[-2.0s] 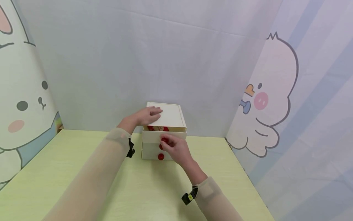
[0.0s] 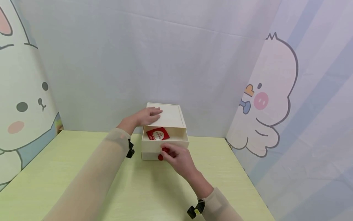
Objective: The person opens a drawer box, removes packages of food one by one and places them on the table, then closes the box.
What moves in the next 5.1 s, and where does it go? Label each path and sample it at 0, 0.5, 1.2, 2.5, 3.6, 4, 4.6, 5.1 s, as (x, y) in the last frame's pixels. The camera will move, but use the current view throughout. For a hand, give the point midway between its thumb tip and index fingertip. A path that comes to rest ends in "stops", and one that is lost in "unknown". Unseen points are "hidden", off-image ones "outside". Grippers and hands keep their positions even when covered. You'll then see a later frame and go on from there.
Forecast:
white top drawer with red knob: (165, 145) (165, 148) (165, 151) (166, 158) (166, 162) stops
right hand: (159, 153) (160, 156) (160, 160) (160, 169) (160, 174) (161, 175) (163, 172) (162, 150)

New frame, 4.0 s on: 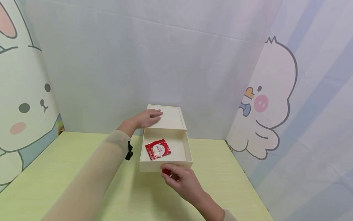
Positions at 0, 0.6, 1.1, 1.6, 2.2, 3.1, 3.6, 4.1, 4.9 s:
red food packet: (158, 149) (158, 149) (158, 149) (158, 149) (158, 149) (167, 154) (165, 157) (167, 155) (173, 152)
right hand: (161, 176) (163, 173) (163, 151) (161, 142) (160, 143) (166, 156) (168, 160) (170, 156) (173, 154)

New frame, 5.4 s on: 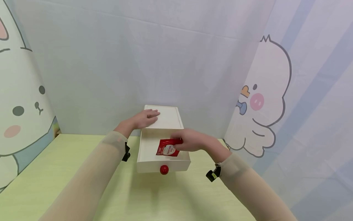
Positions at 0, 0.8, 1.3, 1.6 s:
red food packet: (169, 148) (176, 134) (192, 122) (196, 122)
right hand: (173, 149) (181, 137) (196, 123) (202, 122)

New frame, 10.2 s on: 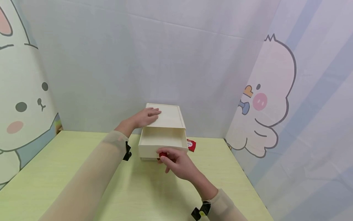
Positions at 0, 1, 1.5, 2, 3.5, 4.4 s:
white top drawer with red knob: (163, 150) (163, 145) (163, 144) (163, 142) (163, 138) (163, 136)
right hand: (157, 159) (157, 154) (157, 152) (158, 150) (158, 144) (158, 141)

